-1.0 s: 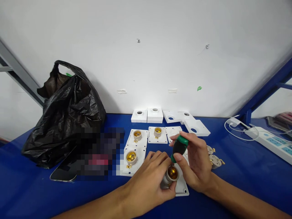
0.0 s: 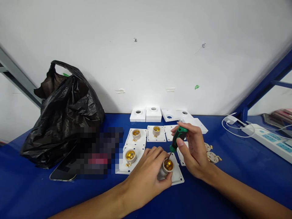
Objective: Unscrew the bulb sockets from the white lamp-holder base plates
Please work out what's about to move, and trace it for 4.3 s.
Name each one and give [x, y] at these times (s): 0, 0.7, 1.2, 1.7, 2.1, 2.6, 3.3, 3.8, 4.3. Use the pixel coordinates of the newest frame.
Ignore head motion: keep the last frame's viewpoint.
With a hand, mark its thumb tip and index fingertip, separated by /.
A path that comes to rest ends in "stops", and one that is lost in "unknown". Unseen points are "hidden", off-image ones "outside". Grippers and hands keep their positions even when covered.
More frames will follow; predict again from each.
green and black screwdriver: [178, 139] [177, 150] [176, 149] [175, 150] [175, 146] [173, 144] [174, 144] [173, 144] [177, 145]
right hand: [177, 142]/[179, 125] [174, 160]/[176, 140] [174, 157]/[175, 136] [171, 161]/[177, 144] [171, 158]/[177, 140] [171, 154]/[174, 134] [170, 154]/[175, 136] [172, 155]/[175, 135] [170, 153]/[182, 137]

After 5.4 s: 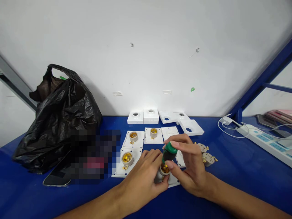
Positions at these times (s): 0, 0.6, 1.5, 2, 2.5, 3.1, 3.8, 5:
left hand: [162, 173]/[168, 168] [163, 174]/[169, 167] [163, 174]/[170, 163] [162, 174]/[172, 159] [162, 175]/[173, 154] [162, 174]/[173, 154] [163, 174]/[172, 158] [163, 174]/[173, 156]
right hand: [168, 163]/[173, 145] [170, 163]/[173, 143] [172, 160]/[172, 136] [166, 166]/[172, 146] [167, 164]/[171, 143] stops

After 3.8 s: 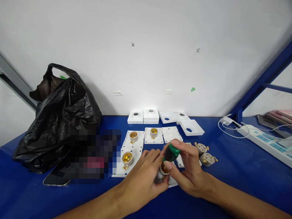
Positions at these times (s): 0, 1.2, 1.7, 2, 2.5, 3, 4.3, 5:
left hand: [163, 174]/[173, 158] [164, 174]/[173, 156] [163, 174]/[172, 161] [163, 174]/[172, 163] [163, 174]/[172, 161] [162, 174]/[172, 163] [163, 175]/[168, 170] [163, 175]/[165, 175]

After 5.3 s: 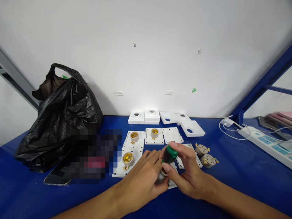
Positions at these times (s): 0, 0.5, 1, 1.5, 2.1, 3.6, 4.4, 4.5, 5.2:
green and black screwdriver: [169, 155] [169, 154] [170, 152] [170, 155] [179, 137] [173, 149] [175, 154] stops
left hand: [164, 176]/[164, 177] [164, 175]/[165, 177] [163, 175]/[166, 173] [163, 175]/[167, 172] [167, 179]/[170, 173] [169, 178]/[173, 169] [169, 179]/[169, 175] stops
right hand: [167, 167]/[170, 144] [167, 166]/[169, 145] [166, 165]/[172, 143] [165, 166]/[168, 145] [174, 145]/[179, 120] [169, 161]/[170, 134] [171, 164]/[172, 141] [172, 162]/[172, 140] [173, 164]/[173, 143]

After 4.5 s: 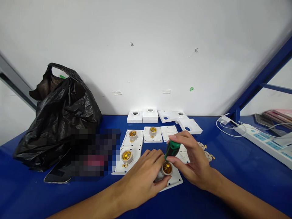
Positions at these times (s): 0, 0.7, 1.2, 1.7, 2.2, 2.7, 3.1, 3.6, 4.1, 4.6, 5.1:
green and black screwdriver: [172, 149] [171, 150] [170, 152] [169, 154] stops
right hand: [169, 159]/[168, 137] [170, 160]/[169, 140] [170, 161]/[166, 142] [168, 167]/[165, 143] [170, 162]/[165, 142] [170, 162]/[165, 144] stops

